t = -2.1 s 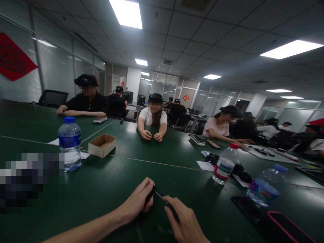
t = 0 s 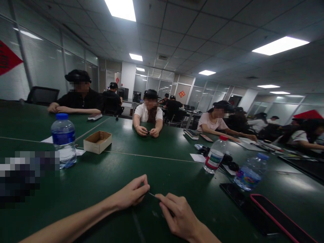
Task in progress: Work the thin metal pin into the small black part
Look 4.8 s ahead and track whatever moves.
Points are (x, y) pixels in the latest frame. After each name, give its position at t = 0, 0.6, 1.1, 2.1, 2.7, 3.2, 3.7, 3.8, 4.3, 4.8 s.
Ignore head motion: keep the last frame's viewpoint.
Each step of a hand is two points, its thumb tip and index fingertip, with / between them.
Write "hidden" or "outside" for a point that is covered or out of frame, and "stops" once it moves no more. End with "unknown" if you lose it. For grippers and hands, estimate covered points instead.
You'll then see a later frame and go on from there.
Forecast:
black-handled tool with thin metal pin: (159, 200) (160, 194) (160, 192) (159, 195) (159, 193) (159, 194) (160, 203) (159, 205) (160, 196) (160, 195)
small black part: (144, 189) (145, 187) (143, 184) (142, 183) (143, 184) (143, 184) (140, 194) (140, 195) (142, 186) (142, 184)
left hand: (151, 184)/(146, 188) (149, 177)/(147, 184) (148, 173)/(146, 180) (146, 173)/(145, 180) (147, 174)/(146, 181) (146, 174)/(145, 180) (149, 184)/(145, 189) (151, 188)/(146, 192) (148, 176)/(149, 184) (147, 173)/(147, 181)
right hand: (162, 204)/(154, 194) (162, 199)/(156, 194) (161, 194)/(157, 191) (161, 199)/(156, 188) (162, 198)/(155, 189) (160, 199)/(156, 193) (160, 208)/(156, 204) (159, 210)/(155, 206) (160, 201)/(157, 196) (161, 199)/(157, 195)

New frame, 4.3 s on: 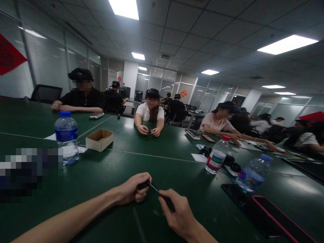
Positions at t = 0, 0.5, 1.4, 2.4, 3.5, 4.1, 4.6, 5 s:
black-handled tool with thin metal pin: (161, 195) (161, 194) (159, 199) (162, 192) stops
small black part: (143, 185) (144, 182) (144, 180) (148, 177) stops
left hand: (149, 175)/(150, 183) (148, 172)/(148, 179) (147, 169)/(149, 175) (150, 177)/(150, 173) (148, 177)/(149, 170) (149, 175)/(150, 170) stops
right hand: (161, 199)/(158, 194) (162, 197)/(158, 193) (160, 203)/(156, 197) (161, 194)/(159, 191) (163, 190)/(161, 189) stops

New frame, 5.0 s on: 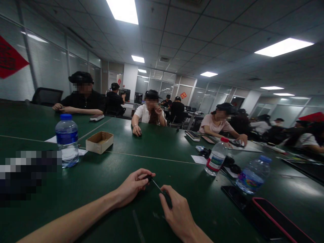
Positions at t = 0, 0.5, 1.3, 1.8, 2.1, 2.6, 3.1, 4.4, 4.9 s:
black-handled tool with thin metal pin: (163, 192) (162, 193) (160, 195) (159, 199) (158, 198) (158, 199) (159, 198) stops
small black part: (148, 178) (148, 178) (146, 184) (142, 187) (142, 187) (143, 187) (144, 184) stops
left hand: (148, 179)/(151, 173) (150, 179)/(151, 174) (152, 179)/(151, 185) (148, 176)/(147, 186) (146, 172)/(146, 183) (148, 174)/(146, 184) (151, 178)/(148, 185) (148, 175)/(149, 183) (148, 175)/(149, 183)
right hand: (162, 193)/(160, 190) (162, 195)/(159, 190) (160, 198)/(156, 195) stops

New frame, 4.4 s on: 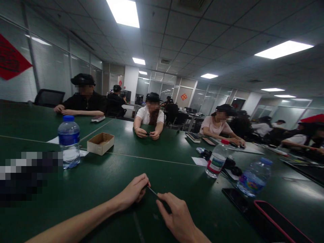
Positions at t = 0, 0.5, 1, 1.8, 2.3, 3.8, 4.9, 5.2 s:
black-handled tool with thin metal pin: (160, 198) (160, 198) (160, 198) (160, 198) (160, 198) (159, 203) (157, 210) (158, 206)
small black part: (145, 186) (145, 186) (145, 186) (145, 186) (145, 186) (142, 191) (143, 198) (144, 193)
left hand: (149, 177)/(149, 184) (149, 177)/(149, 185) (149, 176)/(149, 184) (148, 176)/(149, 184) (149, 177)/(149, 185) (149, 183)/(148, 190) (152, 190)/(149, 198) (151, 184)/(150, 192)
right hand: (160, 201)/(156, 197) (160, 201)/(156, 198) (159, 201)/(156, 197) (159, 201)/(156, 197) (159, 200)/(155, 197) (159, 205)/(154, 202) (157, 211)/(151, 206) (157, 209)/(152, 202)

